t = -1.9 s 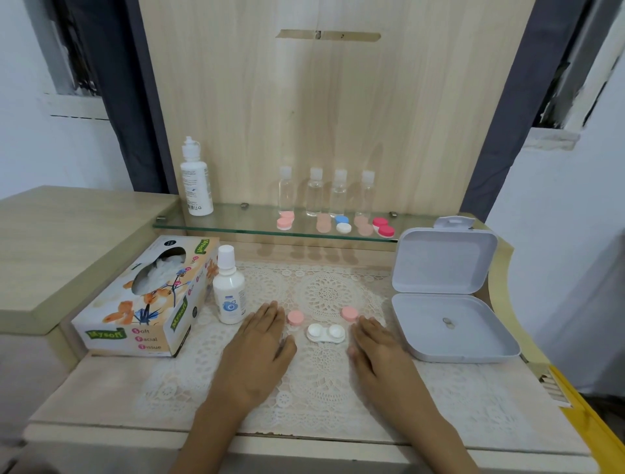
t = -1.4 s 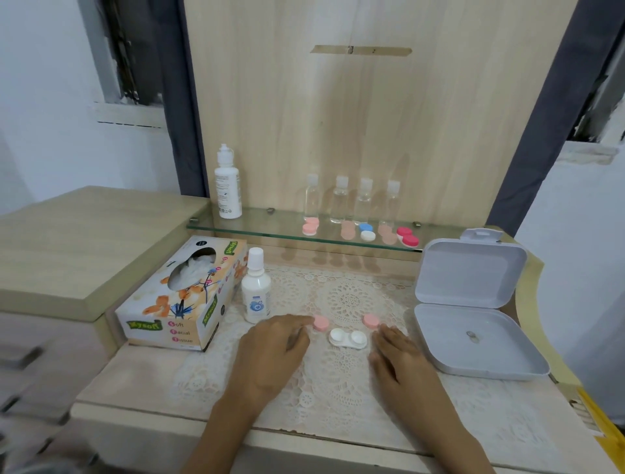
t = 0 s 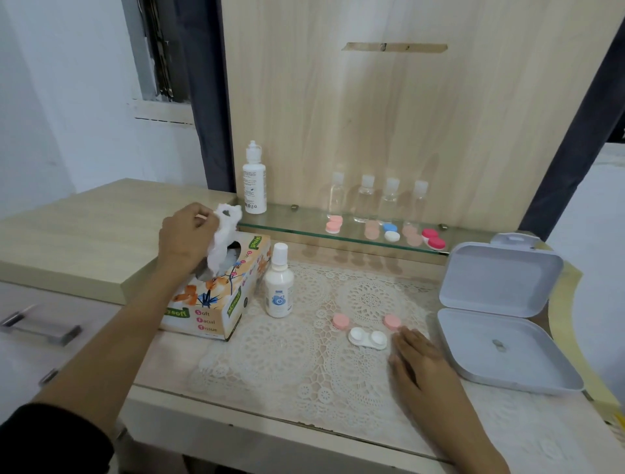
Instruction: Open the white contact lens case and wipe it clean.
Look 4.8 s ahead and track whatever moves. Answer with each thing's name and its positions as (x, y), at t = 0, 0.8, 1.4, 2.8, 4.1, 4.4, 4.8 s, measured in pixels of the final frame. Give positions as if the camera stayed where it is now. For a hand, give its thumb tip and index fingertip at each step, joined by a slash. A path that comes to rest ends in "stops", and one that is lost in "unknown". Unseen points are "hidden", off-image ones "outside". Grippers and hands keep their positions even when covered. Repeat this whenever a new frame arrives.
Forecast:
white tissue: (223, 236) (357, 315) (362, 328) (358, 330) (344, 346) (343, 345) (362, 358)
left hand: (213, 212)/(213, 214) (350, 310)/(351, 311) (366, 339)/(361, 332) (359, 340)/(358, 320) (354, 330)/(347, 324) (353, 327)/(348, 321) (369, 345)/(362, 328)
right hand: (393, 357)/(392, 336) (376, 344)/(378, 322) (378, 344)/(376, 326) (378, 344)/(375, 327) (378, 343)/(372, 330) (376, 348)/(374, 334) (372, 343)/(368, 339)

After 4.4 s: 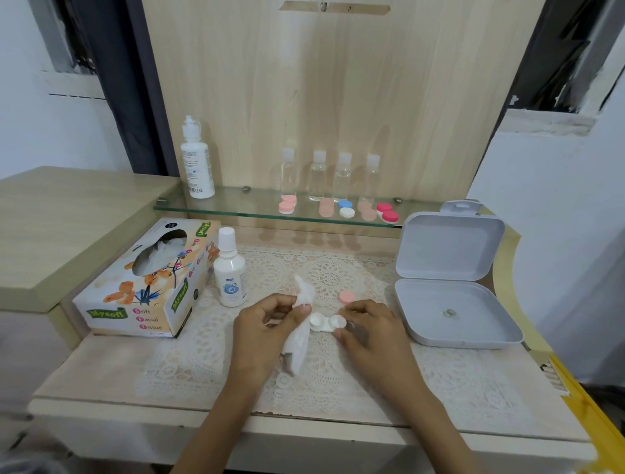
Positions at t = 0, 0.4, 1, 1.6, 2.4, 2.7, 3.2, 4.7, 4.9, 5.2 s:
white tissue: (299, 327) (318, 338) (345, 339) (345, 349) (344, 343) (349, 324) (339, 330) (329, 334) (331, 319) (339, 315)
left hand: (309, 308)/(304, 303) (325, 324)/(317, 308) (319, 319)/(322, 304) (325, 320)/(324, 302) (323, 319)/(323, 303) (324, 318)/(322, 307) (321, 317)/(324, 304) (317, 319)/(320, 304) (318, 321)/(318, 307) (318, 323)/(317, 295)
right hand: (335, 326)/(332, 312) (327, 322)/(324, 319) (349, 311)/(344, 307) (339, 319)/(337, 318) (342, 326)/(340, 322) (353, 309)/(356, 311) (339, 321)/(331, 307) (328, 322)/(321, 313) (335, 313)/(328, 306) (349, 307)/(342, 298)

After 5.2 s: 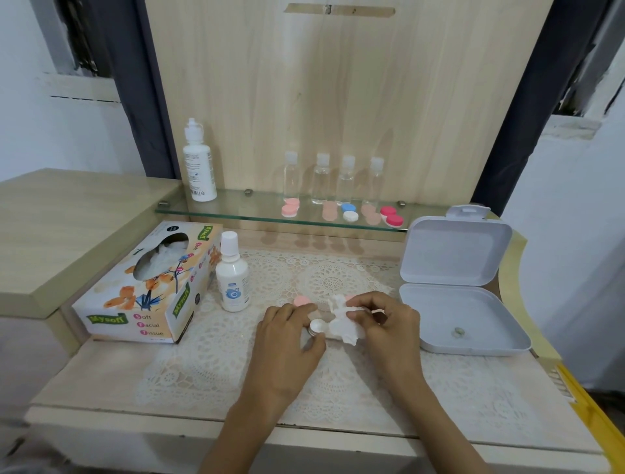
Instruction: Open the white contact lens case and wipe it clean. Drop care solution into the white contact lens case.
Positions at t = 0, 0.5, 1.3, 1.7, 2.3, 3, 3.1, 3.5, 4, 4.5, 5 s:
white tissue: (343, 321) (328, 319) (3, 427) outside outside hidden hidden hidden hidden hidden hidden
small white solution bottle with blue label: (233, 282) (233, 282) (233, 282) (233, 282) (233, 282) (233, 282) (233, 282) (233, 282) (233, 278) (273, 288) (270, 289)
white bottle cap: (229, 243) (229, 243) (229, 243) (229, 243) (229, 243) (229, 243) (229, 243) (229, 243) (230, 242) (272, 254) (271, 249)
left hand: (322, 328)/(320, 300) (298, 319)/(306, 303) outside outside outside outside outside (194, 322)/(201, 306) (250, 283)/(217, 246) (288, 300)/(270, 268) (289, 298)/(277, 273)
right hand: (353, 312)/(346, 304) (346, 311)/(335, 300) (32, 413)/outside outside outside outside outside (249, 327)/(231, 313) (360, 326)/(349, 319) (343, 310)/(341, 299) (248, 251)/(259, 246)

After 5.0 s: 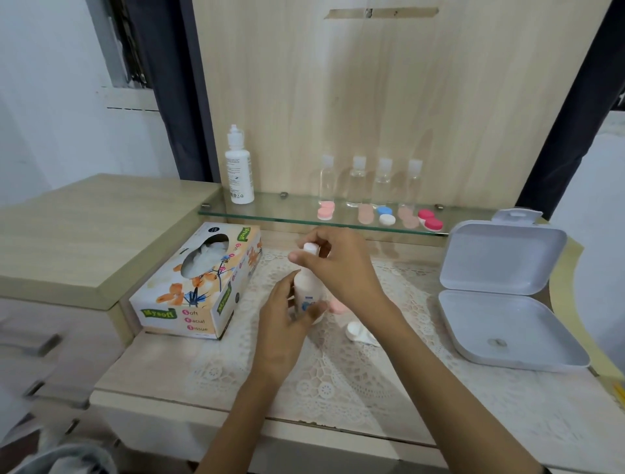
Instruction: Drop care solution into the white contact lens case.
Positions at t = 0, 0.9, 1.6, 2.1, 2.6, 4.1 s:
small white solution bottle with blue label: (308, 290) (309, 291) (374, 261) (417, 303) (405, 304) (407, 299)
white bottle cap: (311, 251) hidden hidden (358, 281) stops
right hand: (289, 253)/(298, 248) (320, 271)/(323, 249) (358, 270)/(371, 246) (412, 325)/(410, 286) (412, 317)/(405, 287) (422, 306)/(409, 283)

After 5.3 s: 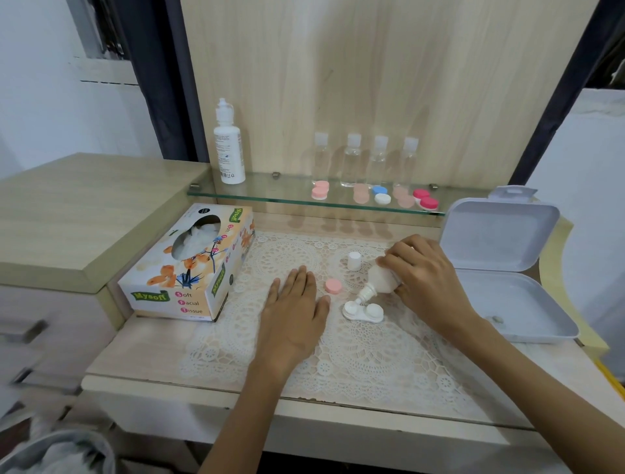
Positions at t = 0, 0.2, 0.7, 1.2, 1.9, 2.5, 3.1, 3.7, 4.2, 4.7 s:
small white solution bottle with blue label: (383, 279) (383, 278) (386, 278) (395, 245) (307, 254) stops
white bottle cap: (353, 261) (353, 261) (353, 261) (353, 261) hidden hidden (307, 213) stops
left hand: (324, 291)/(310, 263) (324, 290)/(310, 262) (324, 290)/(310, 262) (324, 289)/(310, 261) (289, 282)/(276, 248) (303, 282)/(289, 249) (300, 307)/(279, 261) (300, 306)/(278, 261) (303, 299)/(286, 270) (310, 294)/(319, 280)
right hand: (401, 276)/(386, 262) (401, 275)/(388, 261) (391, 285)/(390, 261) (376, 261)/(395, 232) (291, 259)/(305, 246) (353, 263)/(342, 249) (298, 221)/(300, 208) (291, 227)/(303, 196) (324, 287)/(326, 271) (357, 274)/(355, 261)

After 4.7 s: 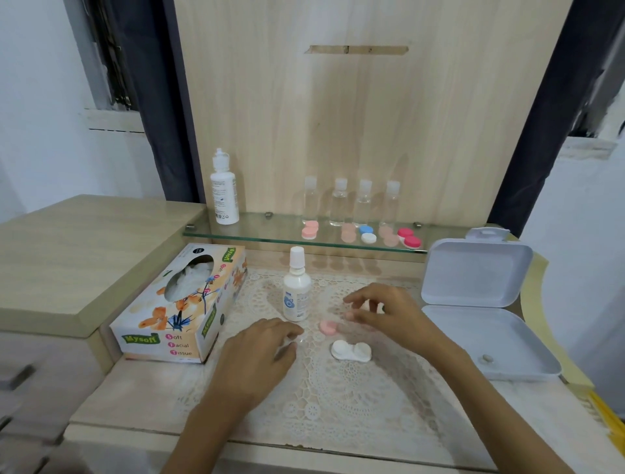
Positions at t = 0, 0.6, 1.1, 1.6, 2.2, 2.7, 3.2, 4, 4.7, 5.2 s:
pink lens case lid: (328, 326) (332, 327) (339, 345) stops
pink lens case lid: (369, 320) (369, 320) (369, 320) (369, 320) (369, 320) (369, 320) (369, 320) (367, 334) (360, 348) (360, 348)
left hand: (299, 334)/(308, 319) (330, 324)/(342, 310) (339, 343)/(352, 330) (351, 354)/(357, 339) (351, 353)/(350, 326) (352, 354)/(352, 332) (346, 355)/(350, 339) stops
right hand: (345, 312)/(343, 299) (352, 361)/(355, 344) (351, 360)/(354, 344) (352, 360)/(354, 345) (351, 359)/(353, 342) (351, 359)/(354, 341) (352, 362)/(353, 343) (368, 333)/(362, 328) (349, 355)/(355, 341) (352, 354)/(353, 343)

